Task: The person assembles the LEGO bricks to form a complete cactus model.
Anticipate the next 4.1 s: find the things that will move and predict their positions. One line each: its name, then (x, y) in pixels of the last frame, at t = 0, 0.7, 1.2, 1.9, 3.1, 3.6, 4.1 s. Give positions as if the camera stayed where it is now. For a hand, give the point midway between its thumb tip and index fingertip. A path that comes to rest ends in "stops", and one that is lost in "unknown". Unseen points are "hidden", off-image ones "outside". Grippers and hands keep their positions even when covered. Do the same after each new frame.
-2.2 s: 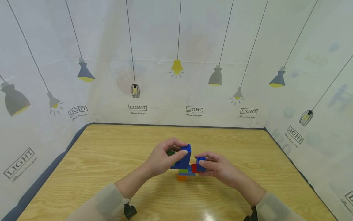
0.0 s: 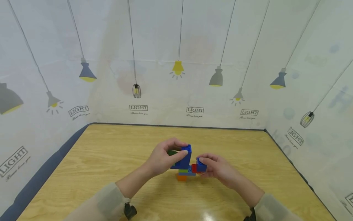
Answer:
multicolored LEGO cactus model: (184, 167) (184, 168) (184, 167) (184, 164) (185, 155) (183, 157) (184, 159)
left hand: (187, 148) (180, 149) (173, 158) (174, 154) (175, 145) (174, 147) (175, 150)
right hand: (198, 156) (203, 161) (202, 164) (200, 161) (198, 152) (196, 154) (197, 156)

